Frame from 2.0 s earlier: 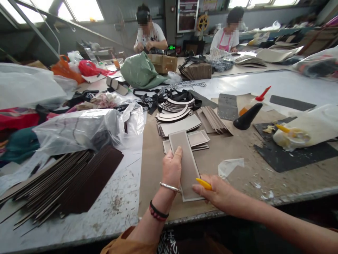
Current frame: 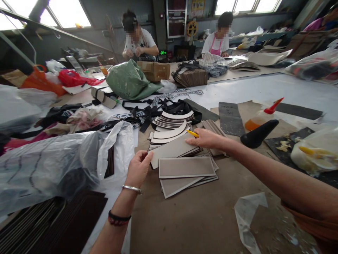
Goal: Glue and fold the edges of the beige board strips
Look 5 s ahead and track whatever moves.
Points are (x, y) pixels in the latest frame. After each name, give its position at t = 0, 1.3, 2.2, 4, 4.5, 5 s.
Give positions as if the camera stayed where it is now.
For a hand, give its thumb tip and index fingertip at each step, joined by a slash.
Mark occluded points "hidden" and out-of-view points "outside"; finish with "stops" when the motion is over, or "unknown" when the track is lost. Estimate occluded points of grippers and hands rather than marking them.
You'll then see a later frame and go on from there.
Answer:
yellow-handled glue brush: (194, 134) outside (270, 224) outside outside outside
stack of pale rectangular boards: (173, 149) (217, 221) (213, 219) hidden hidden (217, 224)
left hand: (154, 151)/(151, 155) (200, 251)/(187, 213) (197, 241)/(188, 214) unknown
right hand: (186, 140)/(194, 140) outside/(293, 217) (249, 215)/(251, 214) (334, 170)/(330, 173) unknown

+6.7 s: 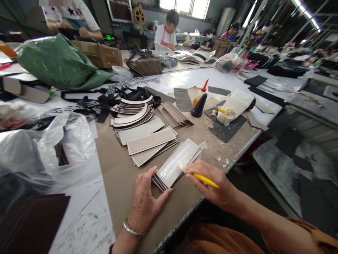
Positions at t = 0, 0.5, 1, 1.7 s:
yellow-handled glue brush: (201, 178) (199, 164) (193, 181) (205, 154)
right hand: (193, 173)/(189, 173) (191, 161)/(187, 160) (185, 180)/(180, 179) (195, 153)/(197, 157)

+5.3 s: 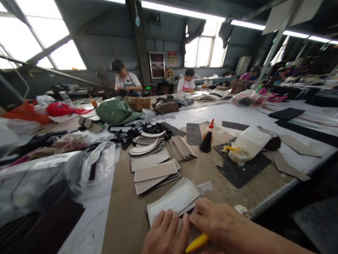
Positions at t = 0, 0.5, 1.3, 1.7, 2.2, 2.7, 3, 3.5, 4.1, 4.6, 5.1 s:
yellow-handled glue brush: (201, 241) (218, 209) (181, 199) (180, 201) (179, 202) (179, 202) (178, 201) (178, 201) (179, 195) (196, 185) (196, 192)
beige board strip: hidden (202, 211) (167, 206) (167, 207) (167, 207) (168, 207) (167, 207) (167, 207) (168, 206) (174, 203) (174, 203)
left hand: (182, 231)/(189, 219) (159, 236)/(151, 204) (154, 228)/(146, 201) (154, 226)/(147, 203) (155, 227)/(147, 204) (156, 228)/(147, 205) (156, 228)/(147, 205) (156, 228)/(149, 205) (155, 228)/(155, 210) (154, 227)/(154, 210) (170, 227)/(162, 211)
right hand: (200, 253)/(195, 230) (218, 220)/(209, 204) (184, 205)/(176, 198) (185, 205)/(175, 197) (184, 208)/(177, 199) (185, 208)/(178, 199) (184, 209)/(178, 200) (185, 208)/(178, 200) (186, 206)/(179, 194) (197, 196)/(188, 184) (197, 197)/(190, 187)

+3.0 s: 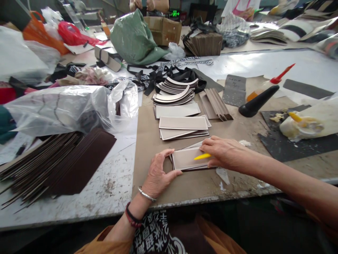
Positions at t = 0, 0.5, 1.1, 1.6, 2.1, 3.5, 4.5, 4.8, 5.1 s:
yellow-handled glue brush: (203, 156) (203, 156) (206, 151) (229, 148) (225, 154) (242, 162) (238, 155) (242, 150) (244, 143)
beige board strip: (192, 158) (192, 158) (192, 158) (198, 158) (198, 158) (201, 155) (201, 155) (203, 155) (204, 155)
left hand: (179, 171)/(172, 151) (179, 171)/(174, 152) (179, 170)/(180, 158) (178, 169)/(180, 158) (193, 174)/(188, 160) (194, 167)/(198, 153) (195, 170)/(197, 154) (197, 172)/(197, 154) (200, 174)/(196, 154)
right hand: (210, 164)/(203, 155) (210, 164)/(205, 155) (213, 163)/(207, 150) (227, 157)/(218, 145) (226, 159)/(219, 147) (247, 155)/(233, 145) (236, 156)/(227, 154) (231, 153)/(230, 156) (224, 149)/(234, 156)

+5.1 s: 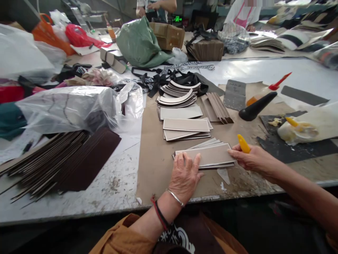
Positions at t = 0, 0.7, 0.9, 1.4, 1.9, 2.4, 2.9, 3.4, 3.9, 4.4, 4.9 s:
yellow-handled glue brush: (244, 145) (249, 137) (244, 131) (231, 156) (242, 130) (226, 119) (229, 118) (276, 139) (229, 158) (236, 150) (230, 160)
stack of pale rectangular boards: (203, 145) (203, 145) (203, 145) (203, 145) (203, 145) (203, 145) (203, 145) (203, 154) (202, 153) (200, 155) (197, 156)
beige board strip: (206, 156) (201, 163) (200, 159) (199, 156) (190, 155) (189, 150) (193, 126) stops
left hand: (202, 174)/(199, 155) (203, 163)/(201, 160) (210, 161)/(203, 163) (210, 157)/(206, 156) (198, 150)/(194, 151) (197, 145)/(191, 149) (165, 116)/(160, 113) (188, 170)/(185, 150) (186, 172)/(186, 153) stops
right hand: (225, 150)/(235, 157) (225, 143)/(238, 150) (223, 133)/(227, 141) (211, 165)/(217, 168) (223, 127)/(222, 138) (211, 121)/(218, 132) (222, 118)/(228, 127) (268, 129)/(244, 141) (216, 156)/(214, 156) (224, 147)/(226, 149) (228, 156)/(221, 151)

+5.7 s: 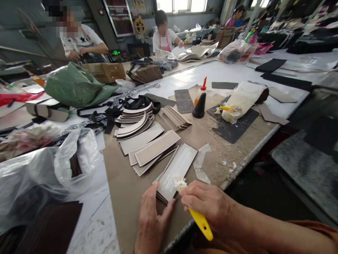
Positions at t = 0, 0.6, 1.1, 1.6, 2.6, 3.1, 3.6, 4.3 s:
yellow-handled glue brush: (194, 210) (182, 203) (185, 181) (191, 171) (192, 121) (189, 124) (217, 160) (212, 202)
beige board strip: hidden hidden hidden hidden (180, 116) (183, 116) (190, 139) (205, 207)
left hand: (169, 200)/(158, 184) (169, 199)/(156, 183) (171, 200)/(154, 182) (171, 201)/(154, 182) (159, 196)/(152, 180) unknown
right hand: (188, 205)/(182, 205) (175, 198)/(174, 199) (176, 187)/(172, 186) (182, 175)/(183, 175) (192, 125)/(191, 123) (195, 121)/(194, 124) (216, 147)/(206, 147) (209, 217)/(200, 191)

